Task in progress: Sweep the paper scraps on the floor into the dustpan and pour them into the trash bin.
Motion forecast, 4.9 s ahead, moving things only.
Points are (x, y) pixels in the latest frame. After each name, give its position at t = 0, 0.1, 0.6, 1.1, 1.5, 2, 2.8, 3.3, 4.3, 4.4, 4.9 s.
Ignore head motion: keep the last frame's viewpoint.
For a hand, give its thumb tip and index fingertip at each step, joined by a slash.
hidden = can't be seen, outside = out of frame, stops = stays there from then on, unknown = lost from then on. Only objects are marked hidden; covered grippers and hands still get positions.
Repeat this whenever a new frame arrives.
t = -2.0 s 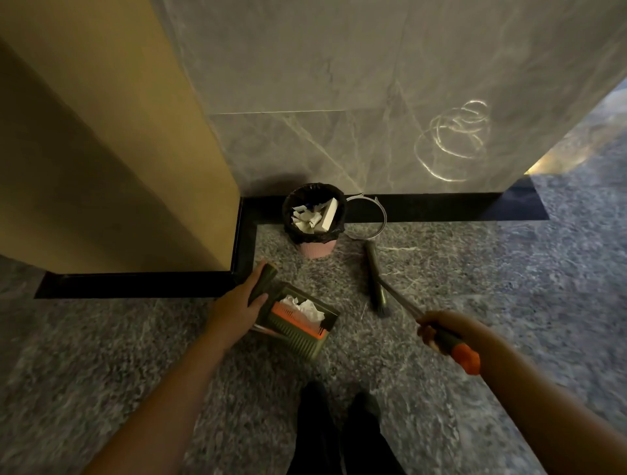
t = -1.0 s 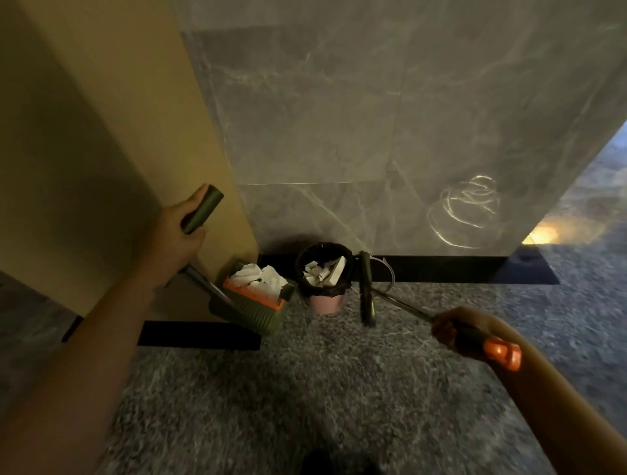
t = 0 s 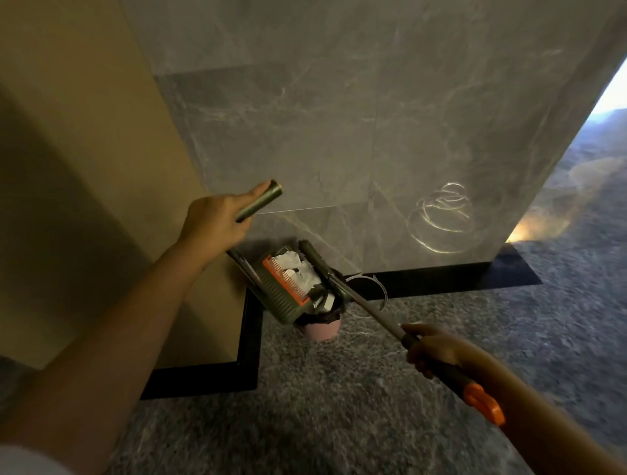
green long-handled dustpan with orange comb: (287, 284) (288, 279) (283, 283) (275, 282) (271, 283) (289, 256) (297, 273) (302, 271) (329, 285) (335, 287) (327, 281)
broom with orange-tipped handle: (377, 315) (373, 314) (361, 299) (348, 306) (349, 306) (369, 308) (382, 314) (383, 320) (394, 329) (395, 329) (400, 343)
bunch of crumpled white paper: (296, 272) (297, 269) (298, 280) (290, 278) (302, 291) (309, 280) (321, 283) (326, 295) (342, 298) (346, 302) (339, 302)
left hand: (251, 211)/(260, 170) (265, 227)/(276, 185) (262, 232)/(291, 202) (290, 221)/(317, 198) (312, 249)/(354, 248) (302, 286)/(338, 287) (278, 315)/(317, 299) (270, 314)/(310, 299) (288, 281)/(334, 255) (305, 285)/(357, 271) (277, 322)/(332, 323)
right hand: (407, 355)/(396, 325) (399, 357)/(388, 326) (388, 339)/(381, 308) (366, 347)/(360, 316) (368, 350)/(360, 317) (394, 367)/(387, 328) (406, 372)/(401, 331) (405, 376)/(396, 339) (409, 380)/(401, 344) (408, 379)/(401, 343) (415, 395)/(405, 362)

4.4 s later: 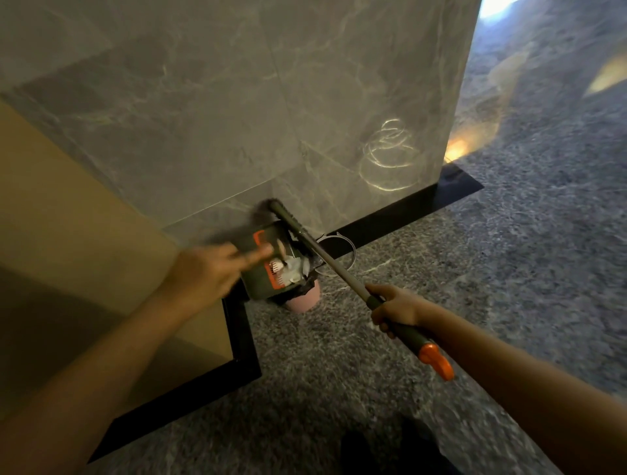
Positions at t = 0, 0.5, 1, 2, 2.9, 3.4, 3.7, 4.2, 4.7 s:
green long-handled dustpan with orange comb: (265, 261) (265, 256) (253, 255) (246, 255) (258, 274) (387, 258) (507, 297) outside outside
broom with orange-tipped handle: (348, 277) (357, 288) (347, 289) (351, 286) (354, 253) (480, 264) (605, 339) outside outside
left hand: (238, 269)/(278, 237) (229, 314)/(282, 295) (220, 288)/(254, 253) (206, 274)/(231, 243) (158, 222)/(143, 171) (313, 162)/(319, 112) (476, 191)/(490, 153) outside outside
right hand: (371, 318)/(359, 288) (382, 329)/(367, 303) (372, 329)/(356, 301) (371, 323)/(357, 294) (385, 301)/(379, 263) (507, 335)/(494, 291) outside/(610, 361) outside outside

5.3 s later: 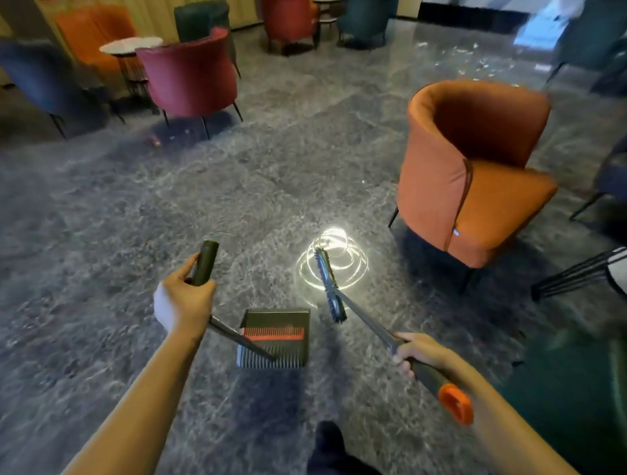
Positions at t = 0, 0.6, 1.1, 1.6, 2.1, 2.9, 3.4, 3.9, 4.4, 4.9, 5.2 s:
green long-handled dustpan with orange comb: (274, 338) (295, 112) (341, 64) (384, 30) (426, 15) (479, 1) (501, 7) (510, 9) stops
broom with orange-tipped handle: (370, 321) (344, 131) (375, 69) (408, 38) (448, 24) (497, 6) (523, 9) (537, 7) (528, 18) (517, 17) (517, 12)
ragged white paper scrap: hidden hidden (513, 87) (513, 87) (513, 87) (513, 87) (513, 87) (513, 87) (513, 87) (513, 14) (507, 10)
squarish white paper scrap: hidden hidden (493, 90) (493, 90) (493, 90) (493, 90) (493, 90) (493, 90) (493, 90) (492, 83) (482, 82)
left hand: (212, 280)/(196, 253) (274, 82)/(269, 68) (329, 39)/(327, 30) (377, 10)/(377, 3) outside outside (497, 1)/outside (504, 5)/(507, 3) (508, 5)/outside stops
right hand: (398, 365)/(393, 351) (348, 140)/(351, 145) (377, 77)/(375, 72) (410, 45)/(413, 37) (447, 28)/(449, 25) (498, 10)/(500, 5) (524, 12)/(525, 7) (539, 9)/(539, 7) (527, 21)/(526, 21) (517, 16)/(515, 18) (522, 10)/(519, 14)

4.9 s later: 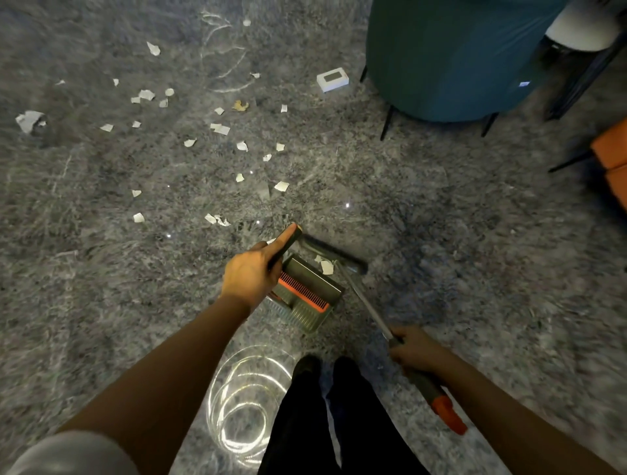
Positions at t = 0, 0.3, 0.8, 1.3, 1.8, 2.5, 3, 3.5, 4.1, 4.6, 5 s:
green long-handled dustpan with orange comb: (305, 294) (302, 304) (278, 317) (160, 278) (140, 262) (127, 271) (110, 271) (84, 220) (57, 217) outside outside
broom with orange-tipped handle: (368, 306) (376, 331) (374, 280) (280, 238) (263, 262) (213, 294) (212, 232) (179, 171) (132, 209) (78, 173) (54, 133)
ragged white paper scrap: (319, 260) (301, 296) hidden hidden hidden hidden hidden hidden hidden hidden hidden
squarish white paper scrap: (327, 266) (312, 291) (297, 292) (241, 277) (237, 274) hidden hidden hidden hidden hidden hidden
triangular white paper scrap: (276, 242) (276, 242) (276, 242) (276, 242) (276, 242) (153, 270) (124, 268) (95, 217) hidden hidden hidden
twisted white paper scrap: (217, 219) (217, 219) (217, 219) (217, 219) (217, 219) (217, 219) (217, 219) (217, 219) (70, 208) (2, 221) outside
left hand: (279, 256)/(279, 214) (277, 263)/(277, 220) (194, 285)/(179, 237) (127, 254)/(118, 206) (111, 229)/(112, 188) (97, 228)/(101, 190) (40, 233)/(24, 193) (31, 196)/(13, 157) (7, 196)/outside outside outside
right hand: (394, 354)/(383, 346) (419, 374)/(394, 348) (411, 317)/(398, 303) (304, 268)/(298, 268) (262, 309)/(279, 295) (244, 336)/(242, 319) (241, 267)/(241, 260) (197, 188)/(200, 190) (153, 217)/(158, 219) (98, 187)/(109, 185) (75, 140)/(80, 139)

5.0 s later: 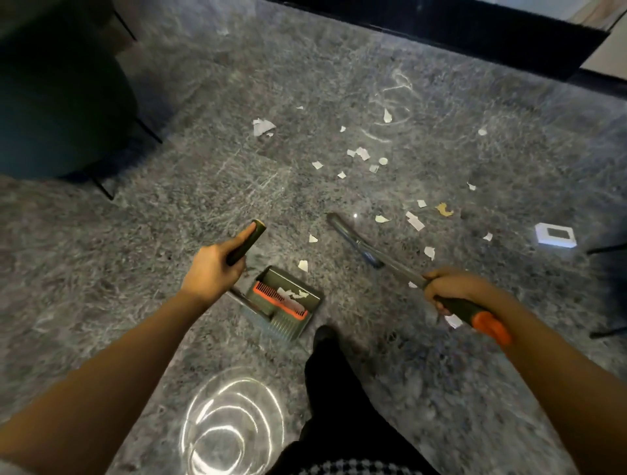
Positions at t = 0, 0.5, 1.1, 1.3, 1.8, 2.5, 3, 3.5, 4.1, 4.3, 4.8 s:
green long-handled dustpan with orange comb: (281, 304) (271, 239) (244, 252) (231, 250) (210, 156) (190, 25) (192, 9) (179, 3) (171, 0) outside outside
broom with orange-tipped handle: (400, 268) (356, 237) (334, 264) (327, 239) (306, 135) (277, 36) (253, 14) (219, 30) (225, 3) outside outside
twisted white paper scrap: (292, 294) (286, 273) hidden hidden hidden hidden hidden hidden hidden hidden hidden
small white paper scrap: (303, 265) (303, 265) (248, 248) (230, 243) hidden hidden hidden hidden hidden hidden hidden
small white paper scrap: (312, 239) (312, 239) (263, 255) (248, 248) hidden hidden hidden hidden hidden hidden hidden
large white paper scrap: (263, 127) (263, 127) (263, 127) (263, 127) (263, 127) (263, 127) (263, 127) (193, 16) outside (267, 132) (267, 132)
left hand: (241, 259)/(241, 216) (237, 207)/(243, 169) (216, 219)/(220, 183) (192, 206)/(190, 166) (165, 120)/(154, 79) outside outside outside outside outside outside
right hand: (429, 300)/(420, 288) (368, 262)/(367, 262) (372, 286)/(352, 278) (364, 261)/(345, 249) (332, 151)/(322, 146) (288, 42)/(290, 48) (258, 27)/(258, 23) (224, 31)/(226, 40) (230, 4)/(239, 9) outside/(250, 1) outside/(280, 6)

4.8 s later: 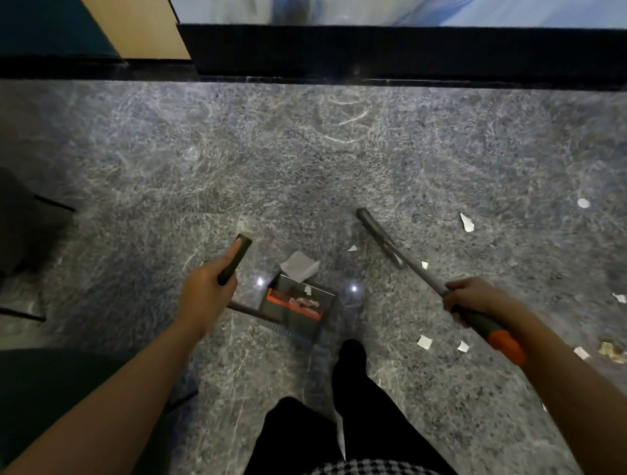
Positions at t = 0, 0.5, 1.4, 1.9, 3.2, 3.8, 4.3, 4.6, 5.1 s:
green long-handled dustpan with orange comb: (295, 309) (232, 255) (211, 214) (324, 166) (491, 77) (482, 67) (498, 78) (536, 112) (571, 132)
broom with orange-tipped handle: (423, 274) (320, 264) (302, 262) (426, 220) (502, 127) (484, 117) (510, 156) (535, 204) (533, 211)
large white paper scrap: (300, 266) (300, 266) (213, 210) hidden hidden hidden hidden hidden hidden
teardrop-shaped white paper scrap: (467, 222) (467, 222) (467, 222) (467, 222) (524, 98) (488, 74) hidden hidden hidden
left hand: (229, 274)/(230, 240) (198, 209)/(203, 172) (201, 178)/(206, 141) (315, 124)/(334, 90) (513, 52)/(536, 47) (508, 50)/(544, 33) (538, 67)/(579, 55) (586, 93)/outside outside
right hand: (449, 312)/(444, 298) (325, 300)/(324, 296) (314, 305)/(322, 275) (433, 252)/(434, 242) (480, 132)/(483, 136) (477, 121)/(482, 130) (482, 159)/(494, 165) (502, 201)/(508, 205) (500, 205)/(507, 202)

